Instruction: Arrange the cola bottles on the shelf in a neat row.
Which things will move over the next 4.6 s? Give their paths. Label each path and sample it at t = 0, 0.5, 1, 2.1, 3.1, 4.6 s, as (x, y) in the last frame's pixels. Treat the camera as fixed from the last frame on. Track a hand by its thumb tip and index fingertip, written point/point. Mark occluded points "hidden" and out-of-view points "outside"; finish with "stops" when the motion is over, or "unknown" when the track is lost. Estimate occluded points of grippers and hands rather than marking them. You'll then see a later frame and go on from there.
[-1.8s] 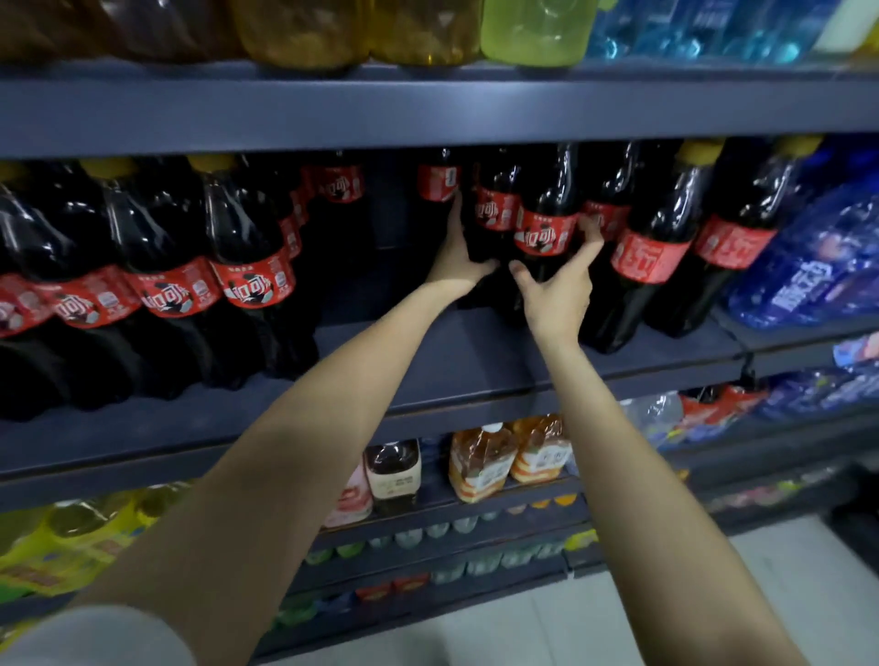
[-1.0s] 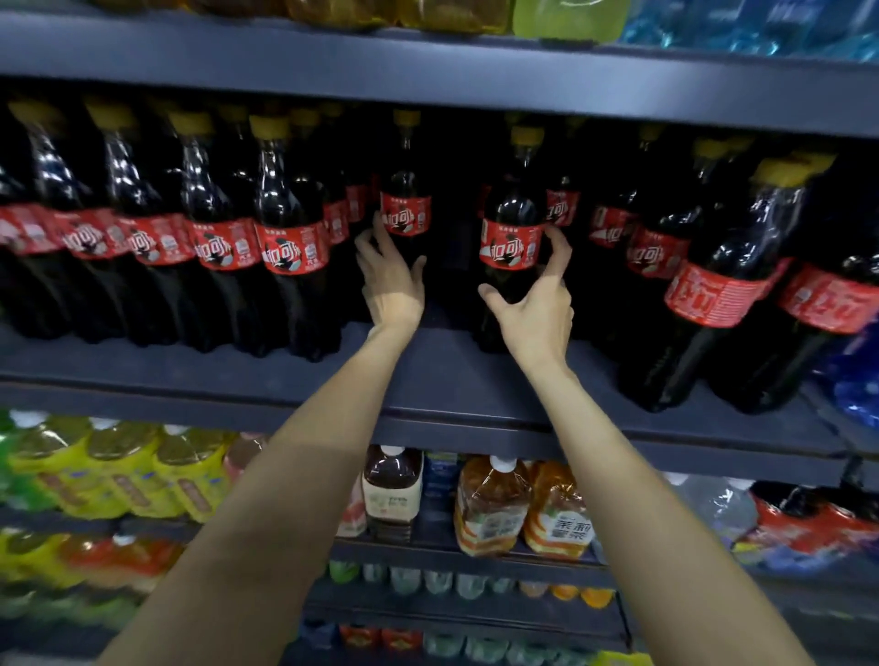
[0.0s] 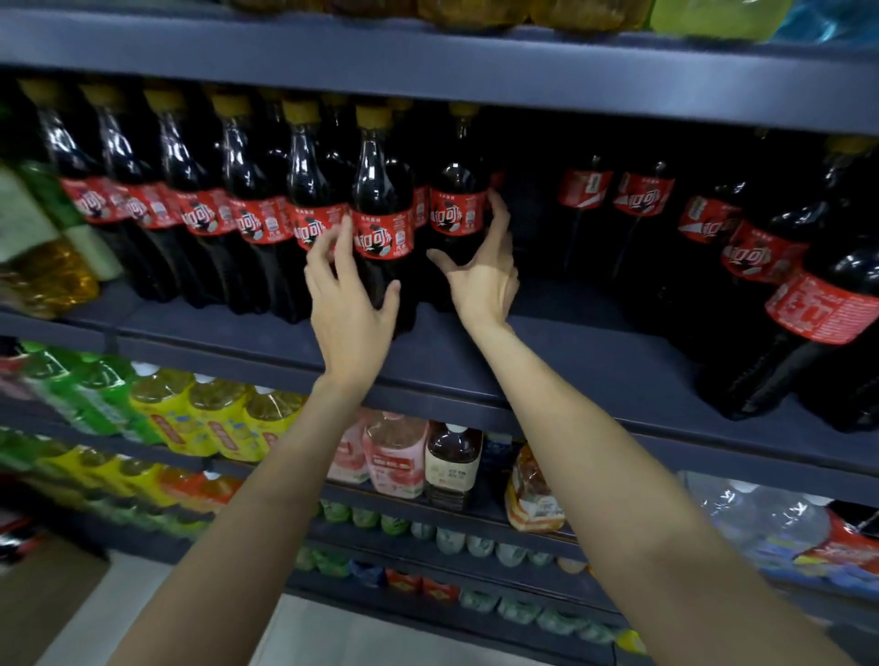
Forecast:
cola bottle with red label: (584, 192) (584, 192) (578, 186) (481, 251) (450, 241) (450, 241)
cola bottle with red label: (643, 196) (643, 196) (643, 196) (643, 196) (643, 196) (544, 185)
cola bottle with red label: (821, 306) (821, 306) (821, 306) (821, 306) (821, 306) (659, 249)
left hand: (390, 278)/(343, 219) (408, 283)/(356, 228) (407, 278)/(354, 230) (455, 254)/(444, 206) (613, 279)/(619, 266) (559, 206)/(519, 179)
right hand: (431, 249)/(494, 195) (555, 253)/(584, 223) (553, 239)/(609, 191) (445, 319)/(514, 238) (817, 362)/(850, 336) (618, 292)/(693, 241)

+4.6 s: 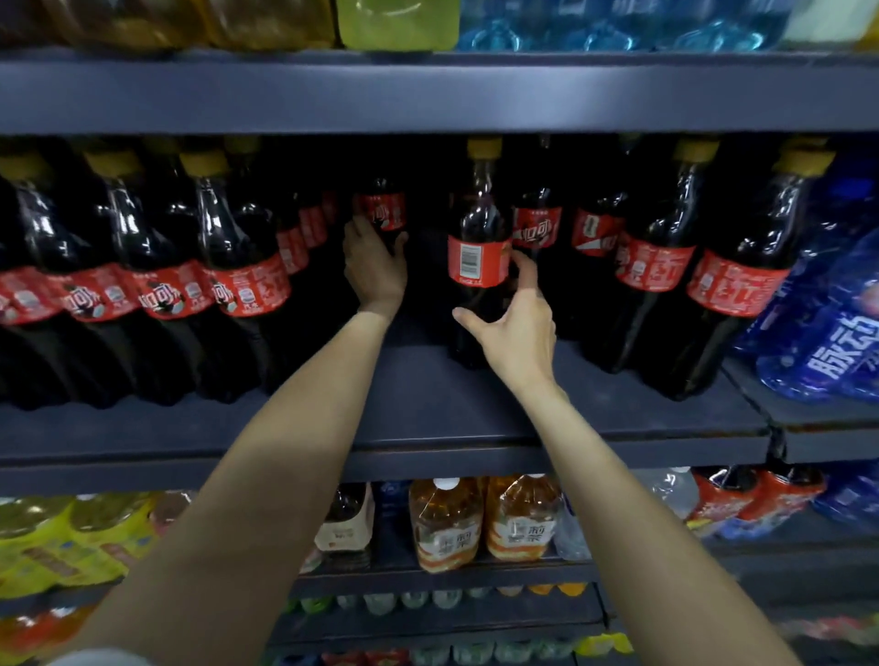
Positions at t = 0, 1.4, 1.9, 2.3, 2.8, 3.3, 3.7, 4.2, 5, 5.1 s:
cola bottle with red label: (536, 228) (536, 228) (536, 228) (536, 228) (536, 228) (469, 214) (425, 243) (341, 244) (314, 216) (314, 216)
cola bottle with red label: (597, 233) (597, 233) (597, 233) (597, 233) (597, 233) (531, 228) (521, 229) (425, 251) (325, 288) (325, 287)
cola bottle with red label: (479, 261) (367, 230) (371, 228) (357, 228) (351, 229) (351, 229) (351, 229) hidden hidden hidden
left hand: (397, 232)/(353, 210) (260, 307)/(213, 241) (261, 309)/(218, 240) (259, 307)/(218, 239) (385, 299)/(385, 269) (483, 256)/(432, 202) (448, 288)/(390, 228) (380, 293)/(315, 253) (338, 366)/(253, 291) (346, 365)/(273, 286)
right hand: (455, 308)/(511, 248) (357, 284)/(396, 231) (358, 281)/(395, 248) (347, 280)/(382, 248) (425, 296)/(441, 257) (508, 266)/(569, 209) (502, 270)/(558, 210) (407, 309)/(469, 217) (308, 345)/(363, 286) (306, 347)/(360, 283)

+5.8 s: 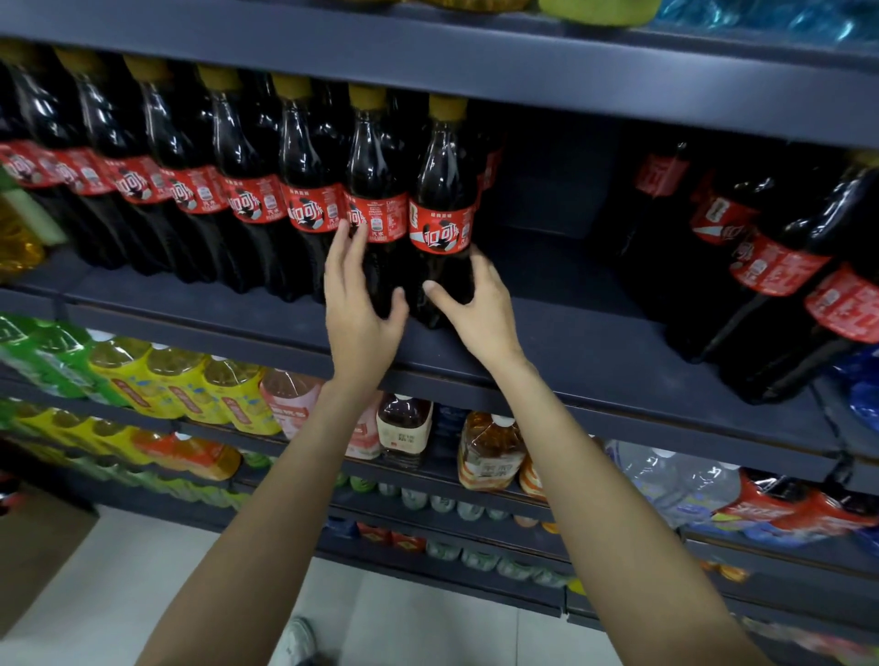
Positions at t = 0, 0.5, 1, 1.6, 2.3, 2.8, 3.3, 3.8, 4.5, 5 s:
cola bottle with red label: (776, 264) (776, 264) (776, 264) (763, 264) (553, 196) (538, 158) (532, 158) hidden hidden hidden
cola bottle with red label: (846, 303) (846, 303) (846, 303) (837, 307) (617, 222) (619, 211) (594, 187) (539, 182) (520, 176) (529, 181)
left hand: (400, 282)/(360, 228) (399, 278)/(354, 222) (621, 324)/(624, 277) (742, 323)/(718, 237) (566, 236)/(516, 199) (551, 203)/(511, 150) (536, 227)/(513, 162) (456, 266)/(455, 219) (454, 264)/(436, 214) (605, 266)/(607, 231)
right hand: (426, 281)/(462, 237) (425, 282)/(474, 221) (730, 354)/(747, 323) (785, 339)/outside (585, 262)/(661, 202) (588, 266)/(660, 201) (551, 241)/(614, 204) (502, 244)/(544, 208) (495, 231)/(538, 201) (689, 280)/(701, 255)

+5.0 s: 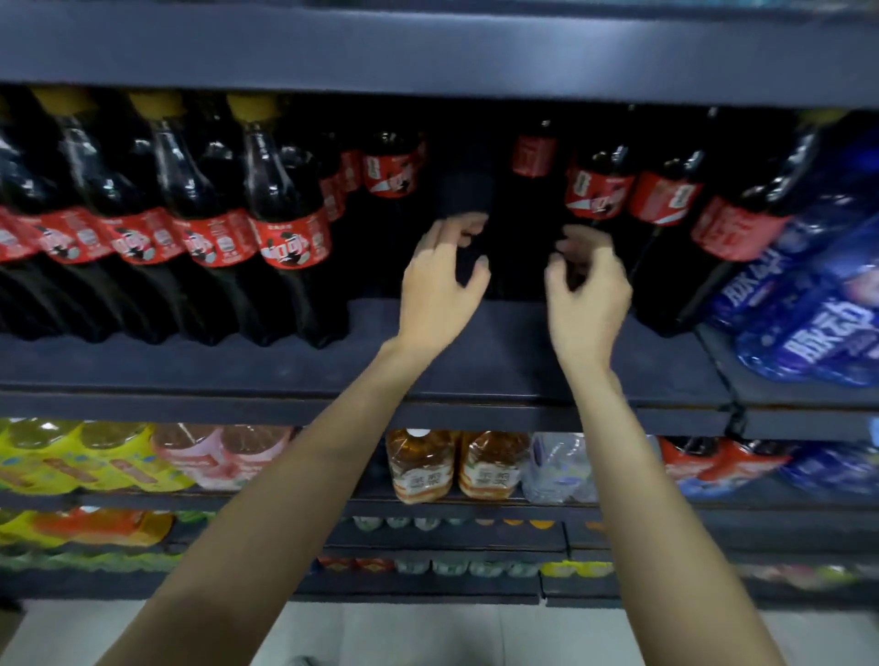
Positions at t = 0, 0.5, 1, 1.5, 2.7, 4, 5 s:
cola bottle with red label: (597, 194) (592, 196) (398, 207) (384, 207) (405, 200) hidden hidden
cola bottle with red label: (738, 229) (725, 233) (534, 212) (489, 215) (363, 239) stops
cola bottle with red label: (663, 199) (663, 199) (663, 199) (663, 199) (663, 199) (663, 199) (573, 194)
cola bottle with red label: (533, 159) (533, 159) (533, 159) (533, 159) (533, 159) (533, 159) (471, 165)
left hand: (478, 255)/(473, 220) (613, 230)/(553, 180) (429, 232)/(356, 190) (413, 238)/(338, 189) (395, 319)/(321, 231) (510, 260)/(498, 214) (474, 224)/(430, 169)
right hand: (560, 258)/(568, 231) (664, 256)/(772, 215) (491, 254)/(554, 192) (474, 261)/(521, 190) (398, 246)/(434, 210) (598, 262)/(579, 245) (539, 231)/(602, 173)

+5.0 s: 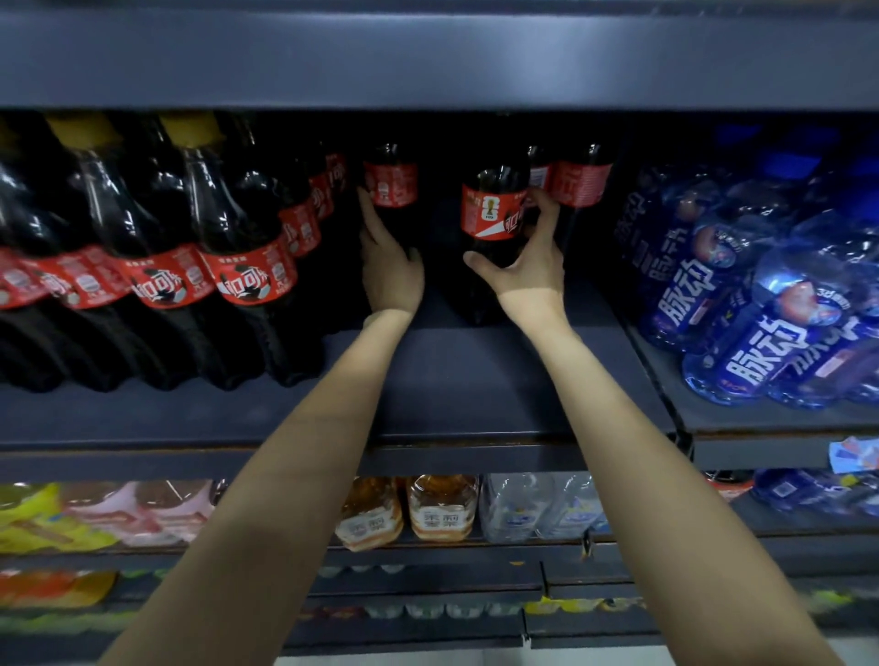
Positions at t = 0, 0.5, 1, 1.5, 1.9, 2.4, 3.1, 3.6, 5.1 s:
cola bottle with red label: (492, 214) (477, 213) (375, 207) (363, 201) (362, 201) (365, 199) (365, 199) hidden hidden
cola bottle with red label: (537, 178) (537, 178) (537, 178) (537, 178) (537, 178) (537, 178) (468, 246) (351, 278) (339, 264)
cola bottle with red label: (578, 185) (578, 185) (578, 185) (578, 185) (578, 185) (578, 185) (531, 224) (402, 232) (396, 227)
left hand: (407, 247)/(354, 193) (403, 233)/(349, 193) (319, 296)/(302, 255) (341, 327)/(353, 290) (279, 309)/(199, 253) (523, 263)/(482, 209) (493, 285)/(416, 220) (384, 314)/(294, 266) (342, 260)/(267, 155)
right hand: (465, 253)/(528, 190) (449, 254)/(510, 193) (350, 239)/(408, 195) (354, 248)/(399, 198) (350, 245)/(402, 198) (588, 256)/(612, 216) (493, 263)/(537, 223) (360, 269)/(413, 222) (384, 223)/(390, 173)

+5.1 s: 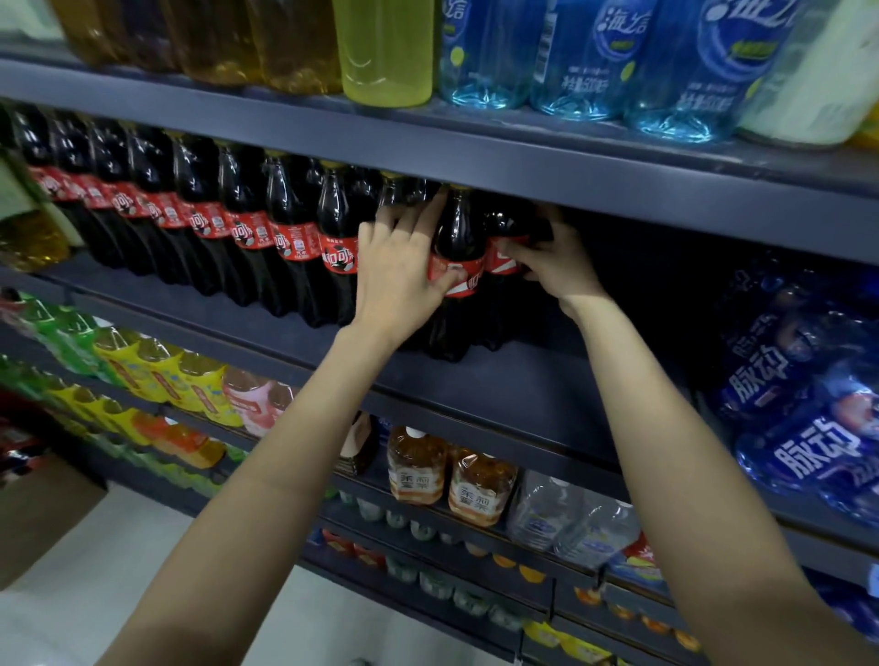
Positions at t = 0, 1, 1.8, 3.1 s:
left hand: (461, 270)/(433, 189) (460, 322)/(426, 271) (459, 341)/(413, 296) (387, 309)/(303, 266)
right hand: (499, 249)/(514, 213) (487, 324)/(512, 264) (470, 298)/(499, 263) (429, 322)/(495, 277)

